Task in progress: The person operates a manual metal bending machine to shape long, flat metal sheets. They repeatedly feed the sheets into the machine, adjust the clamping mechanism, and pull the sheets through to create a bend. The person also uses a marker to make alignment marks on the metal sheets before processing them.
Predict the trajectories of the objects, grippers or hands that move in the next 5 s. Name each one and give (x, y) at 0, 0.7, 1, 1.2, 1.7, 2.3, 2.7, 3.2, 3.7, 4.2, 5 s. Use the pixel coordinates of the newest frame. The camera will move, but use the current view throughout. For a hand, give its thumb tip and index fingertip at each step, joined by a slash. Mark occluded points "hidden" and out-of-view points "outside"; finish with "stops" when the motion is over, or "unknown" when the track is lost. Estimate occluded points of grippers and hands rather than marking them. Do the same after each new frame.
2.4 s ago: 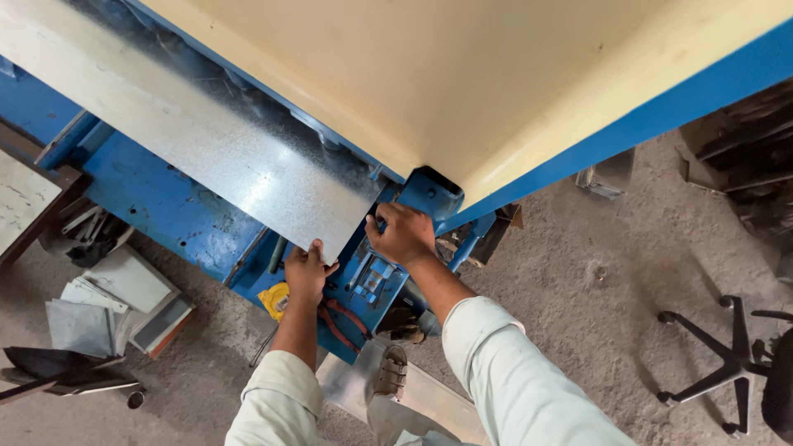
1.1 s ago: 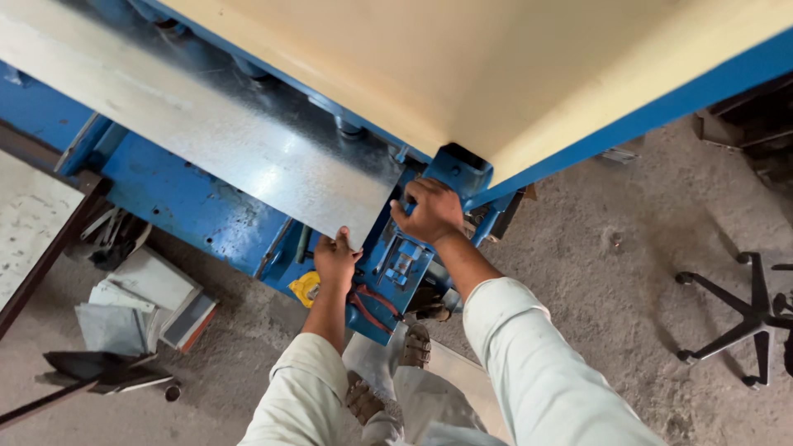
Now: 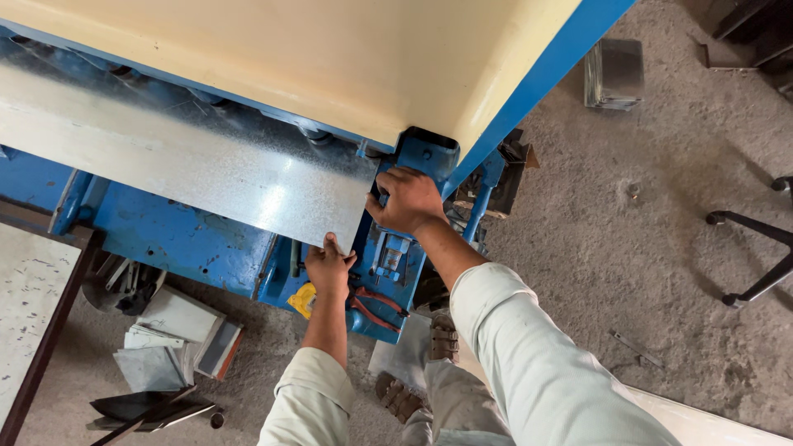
long galvanized metal sheet: (192, 155) (210, 160) (222, 160) (225, 158) (227, 155) (224, 152) (223, 151) (191, 154) (214, 161) (216, 152) (219, 147)
left hand: (329, 232)/(335, 240) (339, 231)/(331, 231) (337, 233)/(336, 235) (339, 228)/(337, 228) (339, 223)/(343, 229) (336, 224)/(341, 229) (339, 221)/(340, 220) (340, 218)/(333, 210) (340, 216)/(341, 216) stops

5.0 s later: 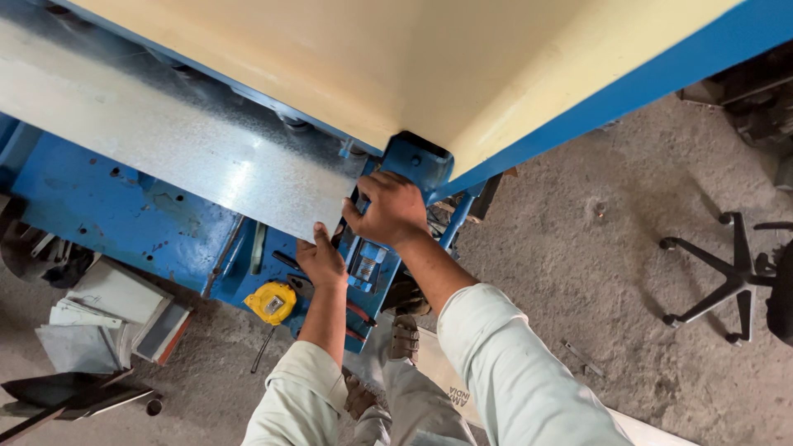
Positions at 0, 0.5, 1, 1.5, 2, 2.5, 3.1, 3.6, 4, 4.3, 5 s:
long galvanized metal sheet: (183, 124) (169, 134) (180, 132) (177, 132) (163, 142) (66, 208) outside outside outside outside outside
left hand: (317, 219)/(317, 215) (319, 217)/(320, 216) (316, 216)/(321, 220) (316, 214)/(320, 224) (303, 230)/(306, 228) (232, 339)/(242, 327) outside outside outside outside outside
right hand: (348, 201)/(367, 201) (350, 198)/(370, 198) (350, 197)/(369, 199) (349, 197)/(368, 197) (350, 188)/(373, 193) (367, 213)/(380, 238) outside outside outside outside outside

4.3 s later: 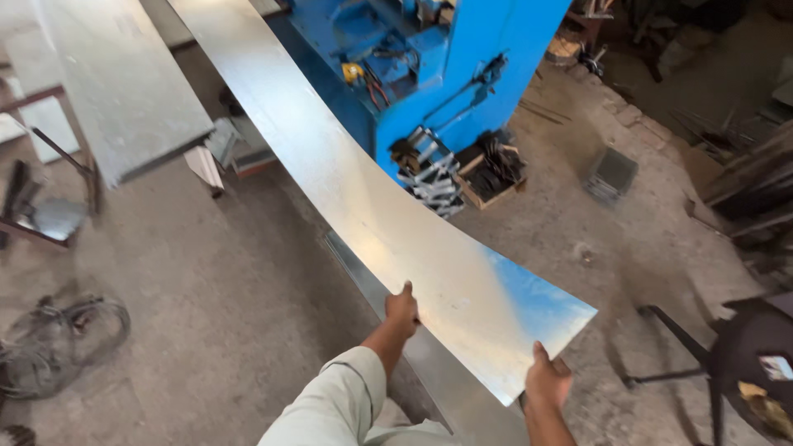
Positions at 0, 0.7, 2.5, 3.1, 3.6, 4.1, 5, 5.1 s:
long galvanized metal sheet: (353, 198) (491, 376) (388, 279) stops
long galvanized metal sheet: (118, 81) (118, 81) (118, 81) (118, 81) (118, 81) (118, 81) (160, 41) (164, 46)
left hand: (410, 272)/(408, 289) outside outside outside outside (233, 426)/(226, 436) (143, 116)/(111, 116) (136, 109)/(99, 109)
right hand: (538, 340)/(536, 348) outside outside outside outside (369, 311)/(368, 304) (257, 107)/(257, 113) (252, 101)/(253, 106)

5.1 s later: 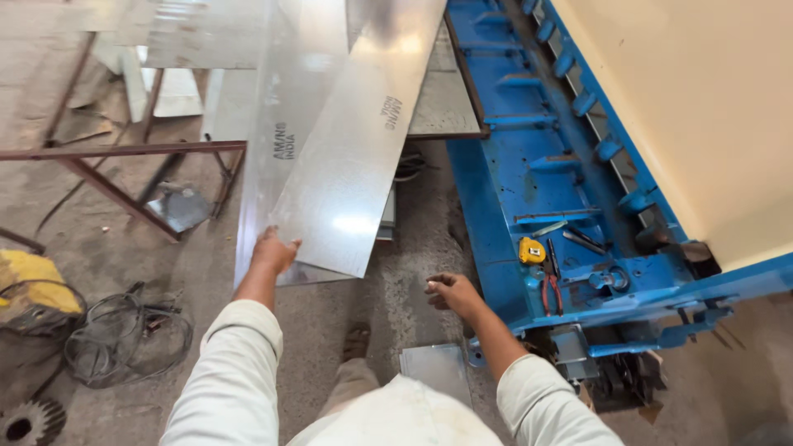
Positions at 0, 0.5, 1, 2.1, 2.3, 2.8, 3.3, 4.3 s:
long galvanized metal sheet: (357, 136) (356, 128) (479, 141) (637, 165) (634, 165) (633, 163) (622, 168) (621, 169)
left hand: (305, 237)/(270, 218) (304, 219)/(279, 227) (406, 224)/(397, 239) (587, 242)/(581, 254) (576, 237)/(571, 243) (575, 245)/(570, 250) (576, 247)/(571, 254) (567, 251)/(561, 263)
right hand: (427, 279)/(422, 276) (465, 254)/(463, 255) (562, 250)/(559, 248) (647, 269)/(650, 282) (645, 271)/(648, 285) stops

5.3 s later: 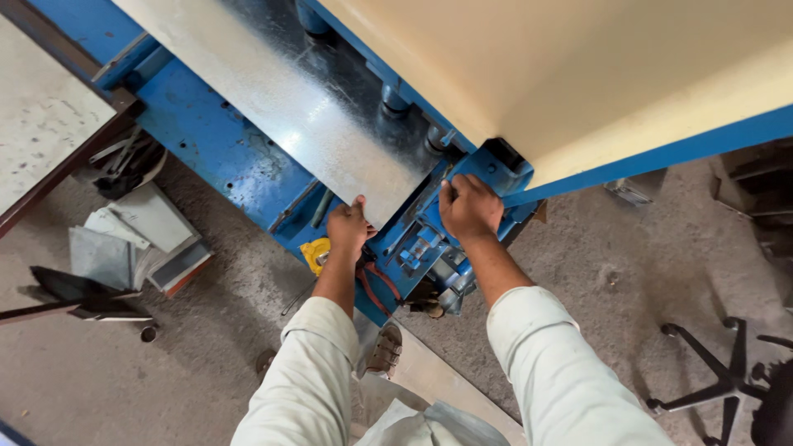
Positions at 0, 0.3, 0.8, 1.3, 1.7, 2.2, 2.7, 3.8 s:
long galvanized metal sheet: (291, 105) (290, 99) (290, 87) (283, 85) (275, 85) (299, 103) (325, 108) (331, 109)
left hand: (360, 193)/(365, 210) (362, 192)/(365, 212) (358, 194)/(365, 211) (358, 193)/(363, 209) (375, 209)/(375, 214) (376, 214)/(375, 205) (384, 205)/(383, 201) (379, 199)/(378, 206)

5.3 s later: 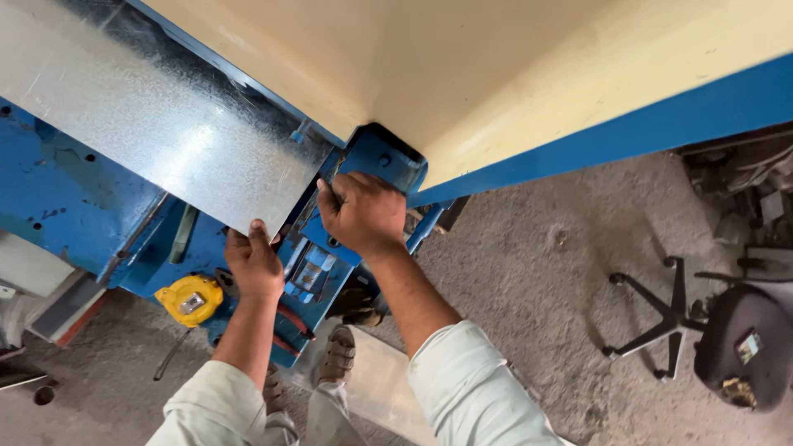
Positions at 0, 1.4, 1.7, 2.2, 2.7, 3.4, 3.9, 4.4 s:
long galvanized metal sheet: (161, 111) (106, 78) (132, 84) (126, 90) (135, 94) (138, 94) (140, 96) (121, 102)
left hand: (254, 216)/(259, 210) (256, 206)/(261, 200) (264, 206)/(270, 223) (265, 207)/(271, 210) (267, 209)/(274, 208) (265, 207)/(272, 207) (270, 207)/(279, 214) (264, 219)/(273, 217)
right hand: (322, 181)/(345, 203) (324, 176)/(347, 199) (334, 175)/(356, 201) (340, 176)/(364, 201) (348, 175)/(374, 199) (358, 172)/(384, 198) (357, 174)/(384, 198) (348, 169)/(375, 192)

